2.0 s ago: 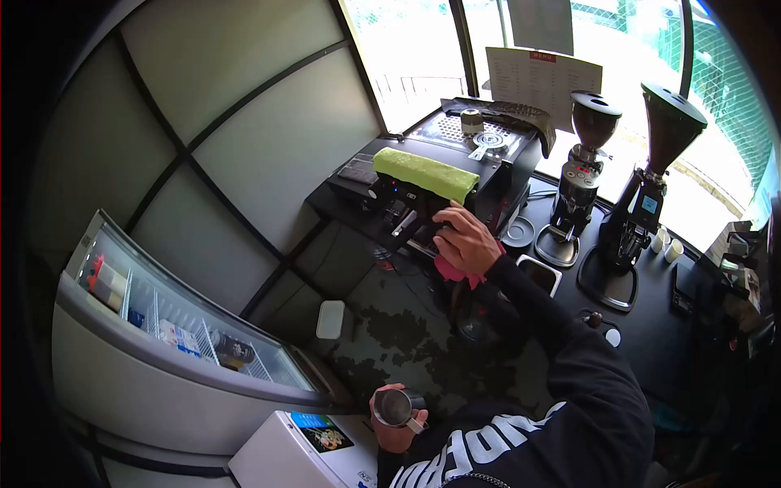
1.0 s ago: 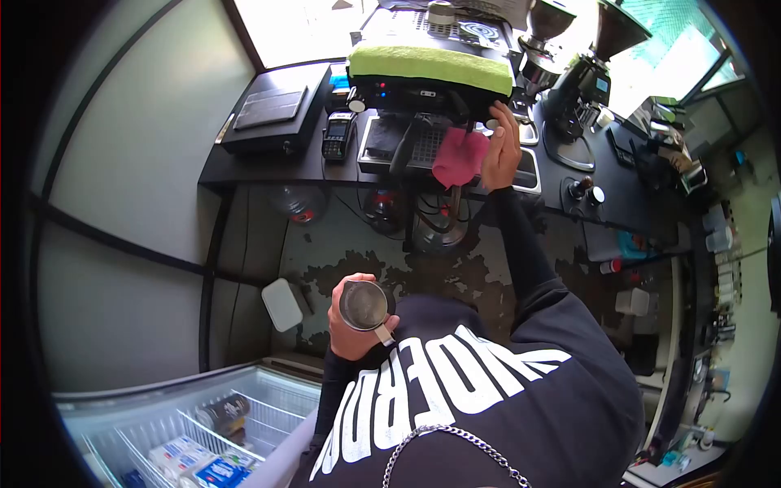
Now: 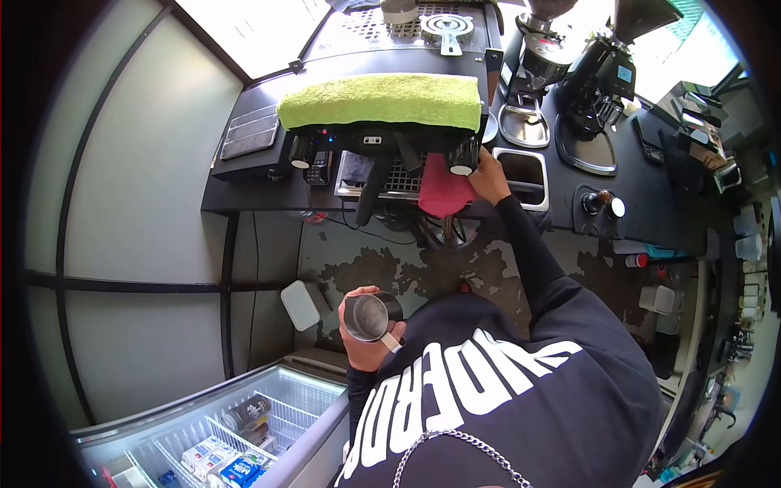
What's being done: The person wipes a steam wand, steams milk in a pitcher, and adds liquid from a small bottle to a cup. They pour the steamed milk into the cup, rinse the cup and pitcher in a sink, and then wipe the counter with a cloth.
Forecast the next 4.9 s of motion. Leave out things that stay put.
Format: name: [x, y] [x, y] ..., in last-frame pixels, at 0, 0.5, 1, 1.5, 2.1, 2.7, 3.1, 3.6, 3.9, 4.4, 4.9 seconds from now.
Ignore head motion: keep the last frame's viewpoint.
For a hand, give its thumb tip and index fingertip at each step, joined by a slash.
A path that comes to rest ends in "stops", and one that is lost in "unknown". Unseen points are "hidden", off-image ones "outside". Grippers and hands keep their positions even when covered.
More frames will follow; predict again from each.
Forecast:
steel milk pitcher: [369, 316] [370, 312] [333, 344] [318, 356] [364, 344] [393, 324] [421, 313] [431, 330] [427, 312] [442, 251] [447, 242]
pink cloth: [444, 187] [441, 212] [419, 240] [417, 249] [473, 256] [446, 238] [522, 143] [477, 126] [481, 127] [487, 129] hidden
left hand: [404, 325]/[364, 290] [403, 326]/[370, 285] [356, 364]/[334, 321] [343, 377]/[323, 338] [387, 364]/[370, 319] [424, 339]/[398, 297] [454, 325]/[424, 287] [464, 334]/[428, 307] [457, 319]/[423, 291] [461, 267]/[436, 230] [460, 264]/[451, 219]
right hand: [461, 163]/[469, 156] [473, 204]/[448, 198] [443, 219]/[432, 220] [455, 229]/[438, 217] [517, 251]/[490, 231] [454, 230]/[444, 218] [531, 129]/[520, 123] [467, 124]/[465, 125] [493, 116]/[485, 113] [499, 225]/[488, 221] [461, 255]/[466, 241]

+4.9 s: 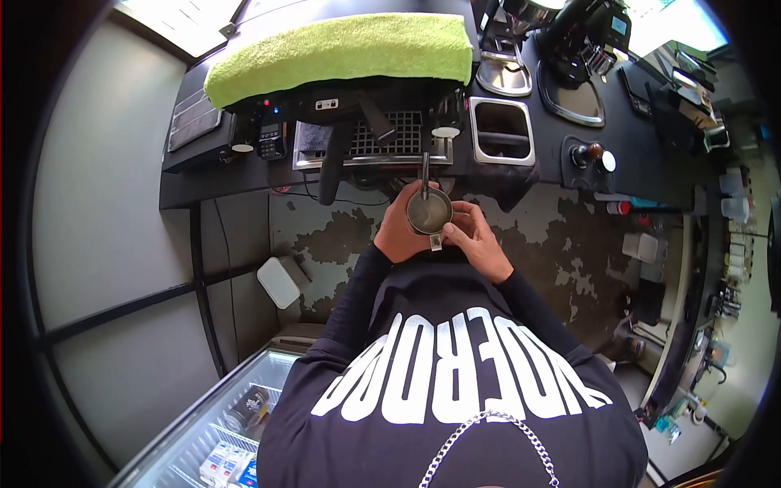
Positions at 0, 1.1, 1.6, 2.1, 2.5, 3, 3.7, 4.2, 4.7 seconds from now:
steel milk pitcher: [428, 211] [421, 206] [421, 198] [422, 190] stops
left hand: [446, 236]/[431, 184] [429, 232]/[411, 177] [429, 226]/[411, 168] [432, 219]/[413, 158] [434, 217]/[414, 156] [427, 222]/[422, 170] [429, 219]/[422, 176] [432, 221]/[422, 168] [434, 219]/[423, 166]
right hand: [446, 226]/[449, 206] [426, 135]/[439, 111] [429, 134]/[441, 112] [428, 136]/[441, 114] [431, 141]/[424, 122] [406, 148]/[430, 144] [413, 146]/[430, 144] stops

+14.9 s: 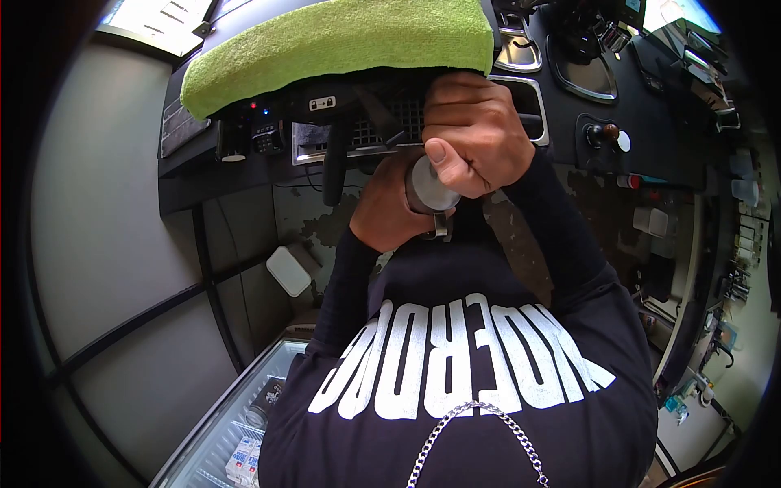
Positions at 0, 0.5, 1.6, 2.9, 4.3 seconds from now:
left hand: [448, 214]/[428, 157] [449, 216]/[435, 161] [449, 216]/[427, 154] [459, 218]/[431, 156] [430, 190]/[411, 151]
right hand: [432, 147]/[446, 145] [431, 148]/[443, 144] [438, 145]/[445, 141] [437, 132]/[499, 114] [433, 227]/[429, 214]

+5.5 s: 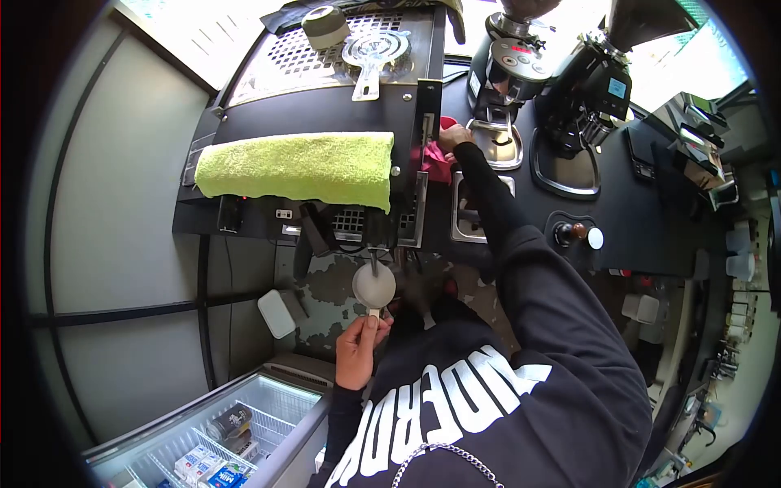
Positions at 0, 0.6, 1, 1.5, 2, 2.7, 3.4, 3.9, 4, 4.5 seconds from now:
steel milk pitcher: [373, 285] [373, 285] [371, 287] [349, 313] [303, 335] [299, 330] [298, 329] [301, 333] [303, 334] [334, 334]
pink cloth: [439, 154] [477, 147] [453, 262] [362, 273] [367, 273] [420, 269] [368, 224] [377, 218] stops
metal steam wand: [373, 262] [373, 262] [373, 262] [372, 241] [384, 229] [384, 254] hidden hidden hidden hidden
black steam knob with silver cap: [379, 231] [379, 231] [379, 231] [379, 231] [379, 231] [379, 231] [379, 231] [383, 241] [402, 232] hidden
left hand: [371, 321]/[385, 326] [369, 320]/[381, 326] [356, 317]/[370, 322] [337, 334]/[346, 340] [294, 361]/[305, 359] [292, 356]/[305, 356] [292, 353]/[305, 360] [293, 359]/[306, 357] [293, 357]/[306, 355] [317, 358]/[329, 355]
right hand: [431, 120]/[447, 137] [513, 137]/[488, 128] [488, 255]/[464, 237] [377, 253]/[366, 258] [388, 253]/[376, 251] [457, 266]/[441, 248] [386, 213]/[407, 224] [378, 231]/[361, 239] [364, 228]/[382, 228] [408, 250]/[348, 236]

